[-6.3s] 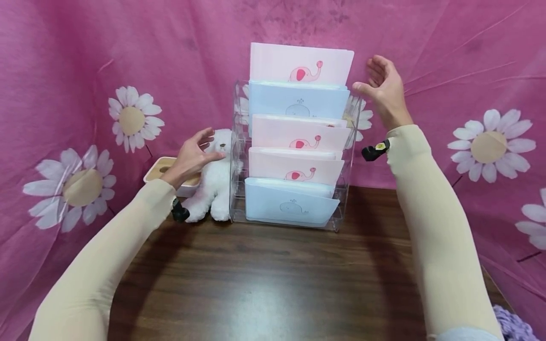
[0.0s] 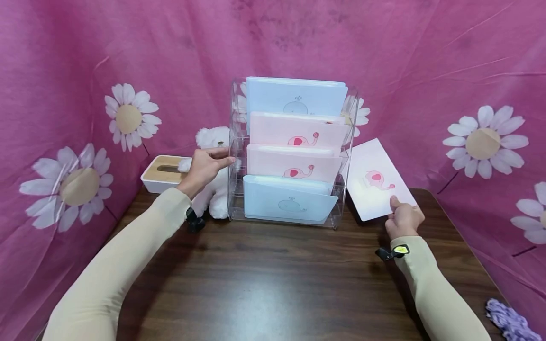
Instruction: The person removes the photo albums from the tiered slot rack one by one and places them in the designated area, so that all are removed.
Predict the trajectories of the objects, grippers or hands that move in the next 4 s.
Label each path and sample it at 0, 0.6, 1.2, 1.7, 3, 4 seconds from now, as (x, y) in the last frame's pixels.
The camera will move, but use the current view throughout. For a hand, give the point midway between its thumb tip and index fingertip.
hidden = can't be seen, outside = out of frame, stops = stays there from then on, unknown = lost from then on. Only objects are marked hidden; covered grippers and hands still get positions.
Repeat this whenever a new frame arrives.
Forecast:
pink elephant photo album: (376, 178) (372, 191) (363, 201) (360, 202) stops
right hand: (406, 199) (402, 208) (391, 213) (389, 214) (421, 129) unknown

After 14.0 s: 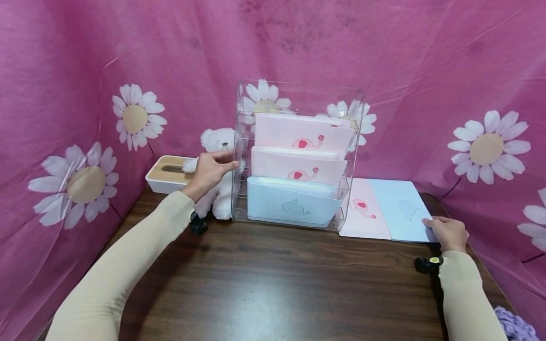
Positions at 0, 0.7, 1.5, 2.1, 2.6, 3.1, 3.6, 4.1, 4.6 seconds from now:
pink elephant photo album: (304, 136) (304, 136) (304, 136) (304, 136) (304, 136) (299, 137) (294, 137) (293, 136) (297, 125)
right hand: (442, 219) (443, 200) (414, 132) (363, 113) (340, 113) (327, 120) (318, 123) (317, 120) (324, 107)

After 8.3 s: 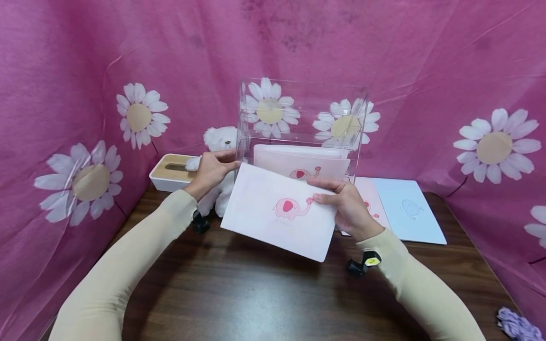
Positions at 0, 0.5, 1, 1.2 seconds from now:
pink elephant photo album: (280, 210) (269, 231) (259, 244) (255, 247)
right hand: (315, 188) (298, 208) (287, 220) (281, 223)

